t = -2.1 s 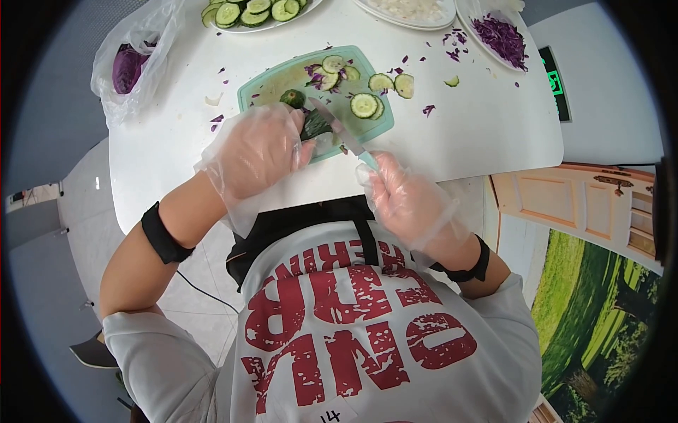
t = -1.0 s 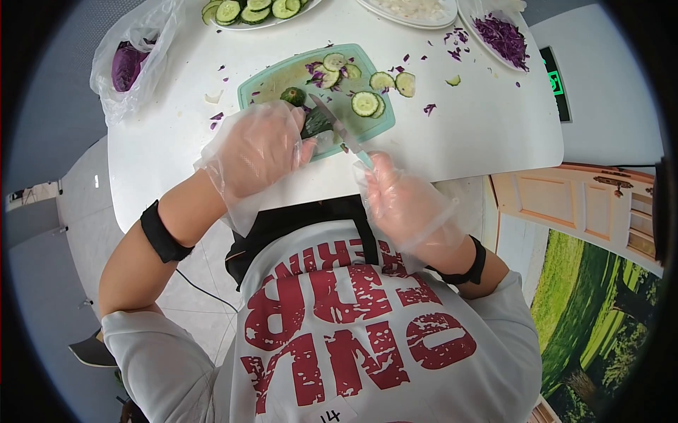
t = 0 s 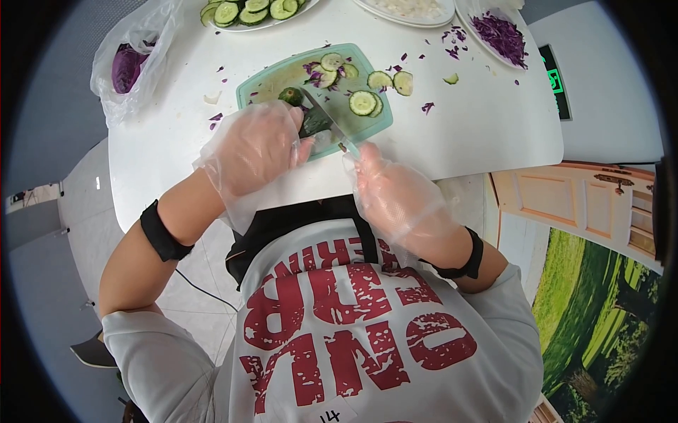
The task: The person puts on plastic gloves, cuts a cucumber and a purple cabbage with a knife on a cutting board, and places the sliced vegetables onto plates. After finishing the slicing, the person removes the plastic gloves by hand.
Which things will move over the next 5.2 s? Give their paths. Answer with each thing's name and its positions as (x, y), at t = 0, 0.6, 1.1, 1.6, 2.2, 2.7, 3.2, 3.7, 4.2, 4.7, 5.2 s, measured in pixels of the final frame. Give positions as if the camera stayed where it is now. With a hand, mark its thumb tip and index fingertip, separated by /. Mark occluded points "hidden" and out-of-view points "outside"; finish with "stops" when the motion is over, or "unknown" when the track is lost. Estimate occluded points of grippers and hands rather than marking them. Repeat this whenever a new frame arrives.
knife with mint-green handle: (342, 135) (348, 144) (341, 136) (351, 152) (344, 142) (343, 139) (350, 147) (344, 144) (350, 151) (347, 149) (345, 145)
right hand: (362, 179)/(368, 165) (368, 188)/(375, 177) (361, 182)/(366, 168) (369, 190)/(378, 180) (377, 197)/(378, 191) (367, 180)/(371, 172) (372, 192)/(376, 183) (371, 192)/(375, 188) (378, 197)/(381, 189) (365, 192)/(371, 177) (365, 190)/(368, 196)

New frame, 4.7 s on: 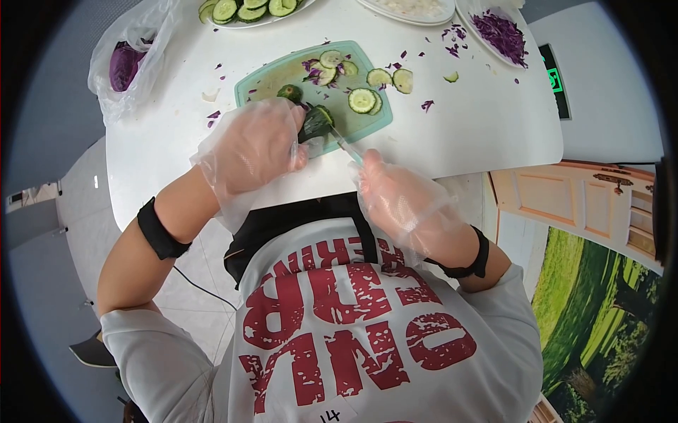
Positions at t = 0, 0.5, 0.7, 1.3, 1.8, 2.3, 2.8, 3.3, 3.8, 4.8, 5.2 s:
knife with mint-green handle: (346, 147) (344, 143) (351, 151) (345, 147) (337, 139) (351, 152) (349, 144) (362, 137) (358, 148) (344, 138) (352, 149)
round cucumber slice: hidden hidden hidden hidden (330, 113) (330, 113) (330, 113) (346, 100) stops
right hand: (364, 190)/(370, 175) (364, 188)/(367, 194) (376, 199)/(377, 184) (368, 191)/(373, 186) (358, 170)/(363, 171) (364, 194)/(370, 199) (369, 180)/(376, 174) (382, 173)/(396, 174) (375, 193)/(388, 184) (362, 181)/(373, 174) (385, 207)/(384, 199)

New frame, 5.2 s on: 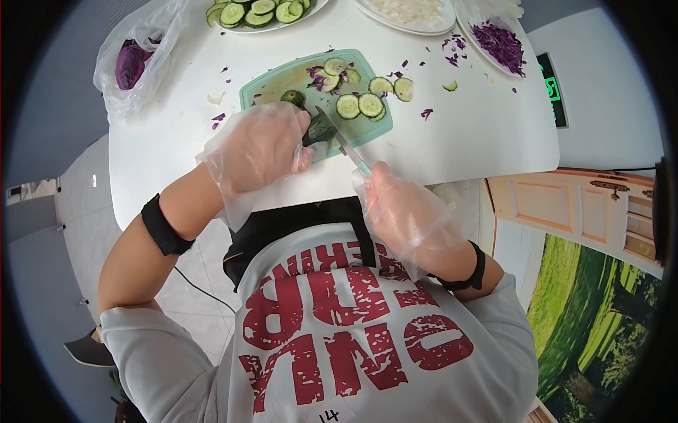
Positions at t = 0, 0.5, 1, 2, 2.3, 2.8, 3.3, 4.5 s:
round cucumber slice: hidden hidden hidden (331, 122) (331, 122) (331, 122) (337, 122) (351, 119)
right hand: (385, 212)/(384, 203) (366, 203)/(371, 194) (365, 192)/(375, 186) (372, 199)/(375, 194) (370, 210)/(375, 202) (372, 202)/(376, 201) (360, 187)/(367, 177) (369, 191)/(382, 186)

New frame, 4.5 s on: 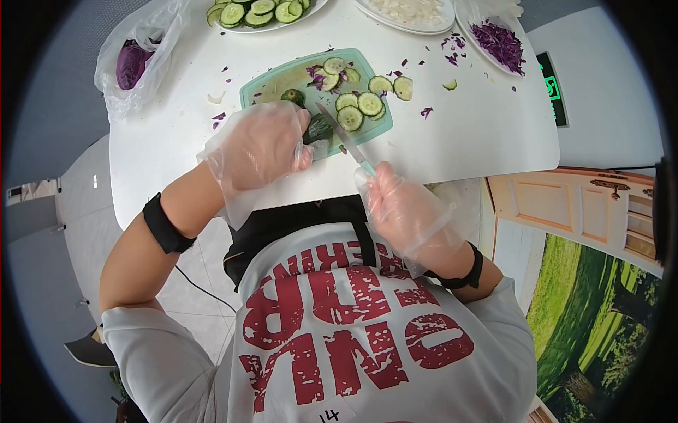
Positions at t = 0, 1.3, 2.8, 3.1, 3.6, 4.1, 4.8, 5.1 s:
knife with mint-green handle: (356, 152) (345, 141) (348, 153) (355, 145) (358, 152) stops
right hand: (369, 189)/(381, 184) (362, 182)/(371, 175) (361, 185)/(369, 181) (371, 184)/(380, 182) stops

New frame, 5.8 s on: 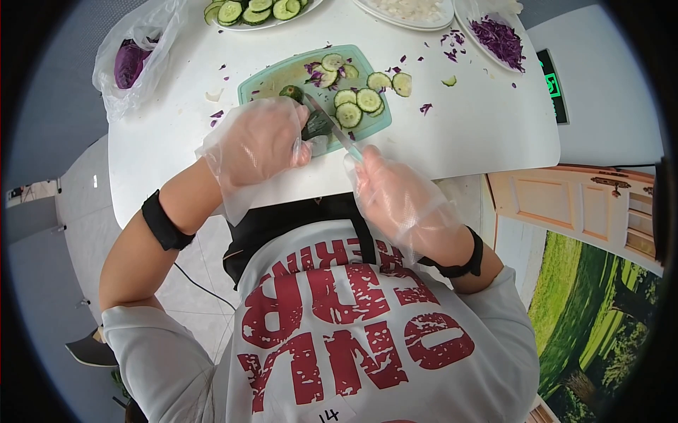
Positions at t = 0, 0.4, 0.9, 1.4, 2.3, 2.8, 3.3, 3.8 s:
knife with mint-green handle: (345, 141) (344, 141) (348, 149) (340, 140) (345, 147) (337, 141) (349, 155) (347, 153)
right hand: (361, 185)/(366, 167) (364, 189)/(370, 175) (365, 196)/(372, 187) (354, 183)/(364, 171) (362, 195)/(363, 187) (352, 179)/(360, 169) (365, 193)/(374, 189) (364, 198)/(371, 189)

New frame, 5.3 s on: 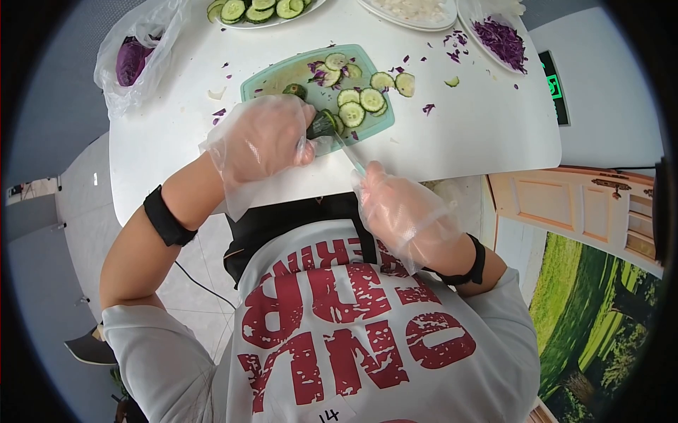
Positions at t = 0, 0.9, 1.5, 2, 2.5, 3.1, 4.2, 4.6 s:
knife with mint-green handle: (352, 157) (346, 151) (346, 150) (341, 143) (349, 139) (368, 116) (228, 110) (228, 110)
left hand: (309, 147)/(298, 121) (309, 146)/(298, 122) (308, 146)/(297, 123) (308, 147)/(296, 124) (309, 146)/(300, 120) (306, 136)/(284, 119) (224, 102)/(218, 106) (246, 116)/(234, 115)
right hand: (370, 200)/(377, 197) (364, 191)/(372, 187) (363, 188)/(370, 184) (355, 177)/(358, 166) (366, 168)/(371, 166) (377, 154)/(380, 157) (367, 119)/(365, 124) (380, 109)/(386, 108)

